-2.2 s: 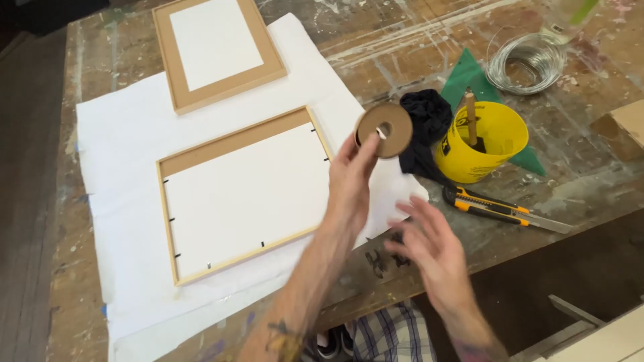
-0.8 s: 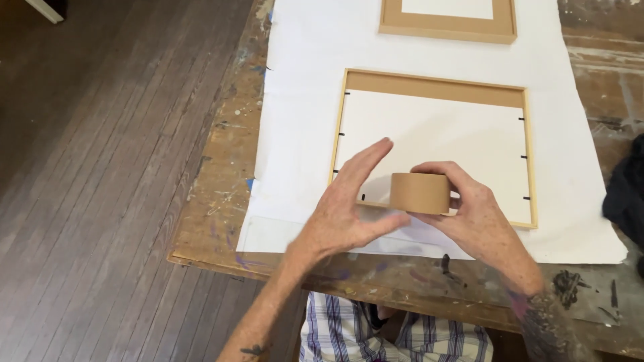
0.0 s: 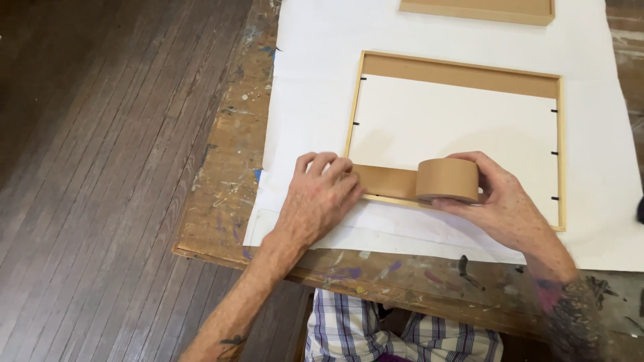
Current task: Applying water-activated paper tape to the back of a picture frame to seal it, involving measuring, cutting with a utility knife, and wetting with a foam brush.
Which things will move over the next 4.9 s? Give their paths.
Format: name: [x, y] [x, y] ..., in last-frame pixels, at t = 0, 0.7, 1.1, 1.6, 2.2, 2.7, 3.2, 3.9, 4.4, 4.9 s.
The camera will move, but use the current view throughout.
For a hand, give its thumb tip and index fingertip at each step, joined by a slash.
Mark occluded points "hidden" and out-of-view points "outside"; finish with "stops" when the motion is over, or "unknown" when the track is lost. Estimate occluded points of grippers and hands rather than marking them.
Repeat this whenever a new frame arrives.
brown paper tape roll: [447, 181] [448, 181] [446, 183] [511, 192] [638, 222] [636, 223] outside stops
brown paper tape strip: [385, 182] [385, 182] [384, 183] [414, 187] [464, 198] [462, 198] [410, 190] [455, 198] [427, 190] [425, 187]
left hand: [364, 185]/[354, 181] [352, 192]/[350, 186] [353, 193]/[351, 184] [355, 195]/[354, 186] [357, 198]/[358, 189] [355, 200]/[355, 190] [358, 187]/[349, 188] [372, 181]/[362, 173] [507, 214]/[531, 216] [502, 212]/[529, 209]
right hand: [437, 205]/[444, 164] [438, 205]/[444, 167] [438, 207]/[445, 170] [504, 224]/[505, 183] [624, 247]/[630, 212] [625, 250]/[628, 211] [412, 200]/[414, 197] [540, 224]/[543, 220] [540, 219]/[548, 218] [547, 211]/[555, 213]

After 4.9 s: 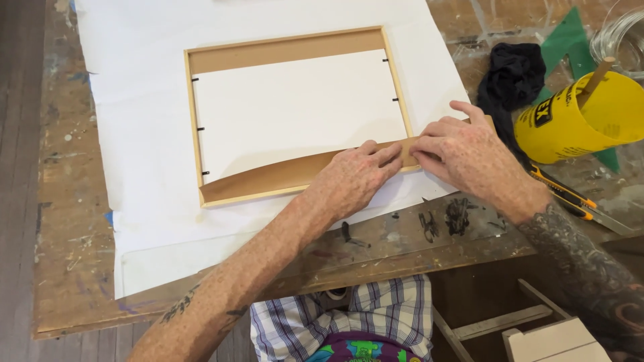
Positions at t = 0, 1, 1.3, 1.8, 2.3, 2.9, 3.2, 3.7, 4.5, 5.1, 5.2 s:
brown paper tape roll: [487, 123] hidden hidden [493, 134] [496, 143] [543, 161] stops
brown paper tape strip: [307, 170] [305, 170] [307, 169] [316, 162] [437, 260] [502, 248] [498, 220] [496, 216] stops
left hand: [378, 170]/[402, 160] [378, 172]/[400, 161] [380, 173]/[400, 163] [417, 156]/[407, 139] [474, 206]/[473, 161] [523, 209]/[503, 165] [520, 183]/[501, 146] [521, 177]/[500, 156] [510, 163]/[493, 158] [517, 171]/[498, 159] [516, 163]/[499, 156]
right hand: [416, 156]/[423, 155] [410, 153]/[418, 147] [413, 161]/[419, 147] [464, 147]/[495, 108] [489, 124]/[485, 106] [512, 205]/[520, 173] [524, 171]/[522, 154] [507, 169]/[506, 159] [515, 168]/[507, 161] stops

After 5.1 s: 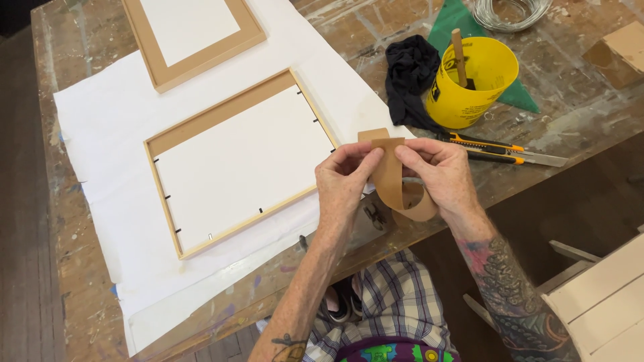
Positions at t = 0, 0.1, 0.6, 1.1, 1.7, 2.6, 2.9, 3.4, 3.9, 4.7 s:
brown paper tape strip: [392, 191] [390, 191] [393, 191] [388, 196] [404, 207] [384, 205] [386, 206] [369, 195] [373, 195] [376, 193]
orange and black utility knife: [496, 152] [496, 152] [496, 152] [496, 152] [496, 152] [496, 152] [488, 153] [530, 146] [492, 141] [473, 122]
left hand: [387, 150]/[377, 145] [382, 144]/[375, 143] [387, 147]/[382, 146] [372, 151]/[369, 148] [381, 162]/[379, 157] [368, 176]/[370, 169] [374, 187]/[371, 161] [358, 181]/[354, 153] [368, 182]/[359, 152] [375, 172]/[366, 156]
right hand: [396, 149]/[396, 144] [395, 151]/[393, 147] [390, 147]/[391, 132] [418, 143]/[417, 138] [388, 162]/[387, 152] [456, 166]/[457, 157] [498, 176]/[495, 137] [479, 160]/[492, 135] [457, 140]/[456, 146] [438, 121]/[433, 125]

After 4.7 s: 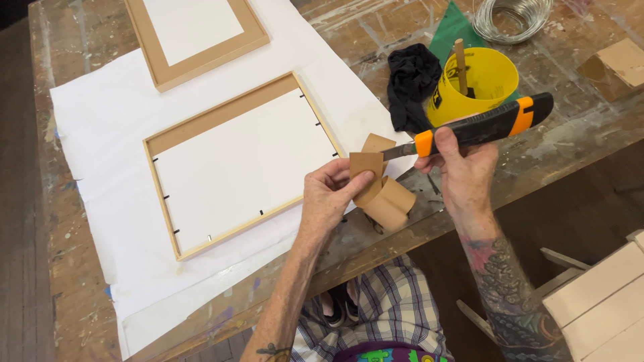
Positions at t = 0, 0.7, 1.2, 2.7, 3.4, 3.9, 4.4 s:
brown paper tape strip: [379, 197] [390, 198] [380, 183] [332, 251] [350, 265] [345, 228] [364, 248]
orange and black utility knife: [475, 129] [455, 138] [488, 145] [489, 162] stops
left hand: [378, 176]/[369, 160] [391, 179]/[382, 165] [367, 155]/[375, 151] [282, 200]/[297, 238] [304, 218]/[309, 206] [223, 208]/[219, 193] [252, 340]/[275, 342]
right hand: [441, 127]/[436, 131] [423, 137]/[422, 140] [493, 163]/[481, 139] [314, 236]/[299, 202] [307, 249]/[311, 229] [418, 295]/[423, 278] [394, 168]/[394, 154]

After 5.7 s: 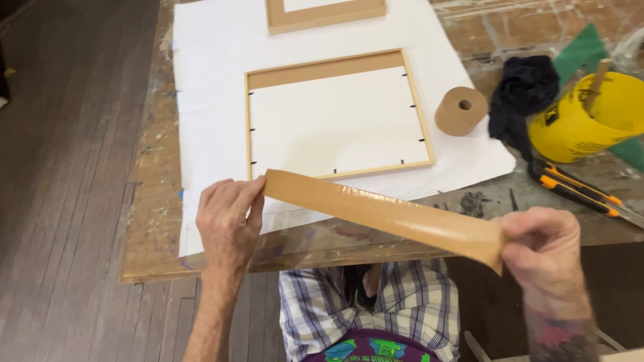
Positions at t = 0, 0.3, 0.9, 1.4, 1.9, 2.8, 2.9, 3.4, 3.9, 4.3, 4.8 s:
brown paper tape strip: [382, 213] [360, 219] [317, 222] [321, 221] [321, 221] [321, 221] [363, 232] [351, 231] [366, 225] [345, 230] [339, 229]
black foam brush with wooden handle: [596, 87] [596, 87] [596, 87] [591, 89] [627, 103] [599, 210] [595, 222] [353, 222] [348, 221] [321, 223] [367, 222]
yellow plastic cup: [589, 118] [589, 118] [589, 118] [593, 113] [608, 125] [563, 123] stops
left hand: [262, 186]/[266, 180] [259, 225]/[260, 216] [394, 205]/[405, 197] [629, 145]/[588, 58] [609, 154]/[608, 66] [454, 198]/[467, 171] [358, 219]/[364, 190] [304, 245]/[309, 223] [278, 240]/[284, 227] stops
right hand: [504, 250]/[505, 227] [453, 216]/[446, 199] [469, 217]/[473, 193] [582, 89]/[598, 99] [626, 81]/outside outside/[640, 227] [636, 255]/[614, 236] [366, 223]/[358, 221] [356, 216]/[350, 215] [317, 221]/[315, 222] [362, 220]/[361, 219]

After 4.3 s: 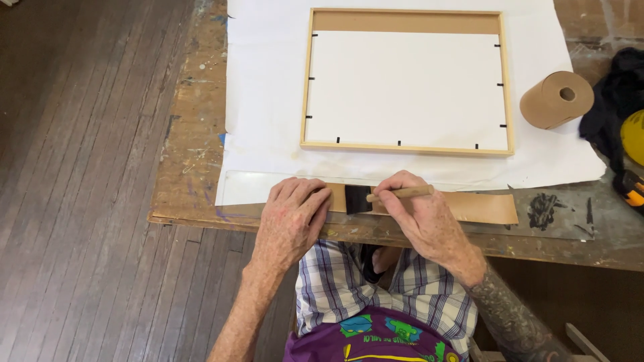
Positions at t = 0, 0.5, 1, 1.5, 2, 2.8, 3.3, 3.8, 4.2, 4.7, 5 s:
brown paper tape strip: [380, 204] [374, 202] [377, 206] [353, 201] [382, 206] [374, 206] [385, 200] [390, 209] [396, 203] [395, 204] [407, 205]
black foam brush with wooden handle: [382, 195] [435, 203] [536, 216] [406, 205] [539, 220] [594, 216] [454, 173] [319, 193] [288, 184] [283, 187] [337, 194]
left hand: [329, 202]/[332, 191] [327, 204]/[331, 193] [327, 208]/[330, 191] [326, 205]/[329, 192] [321, 208]/[326, 194] [325, 209]/[325, 193] [472, 251]/[431, 205] [463, 252]/[423, 222] [466, 250]/[423, 221] [462, 250]/[426, 242] [465, 249]/[428, 208]
right hand: [382, 193]/[375, 193] [431, 200]/[427, 199] [538, 214]/[527, 217] [396, 216]/[390, 208] [544, 221]/[538, 217] [594, 213]/[585, 211] [443, 185]/[435, 179] [313, 204]/[326, 186] [284, 186]/[288, 186] [273, 198]/[289, 185] [333, 204]/[347, 192]

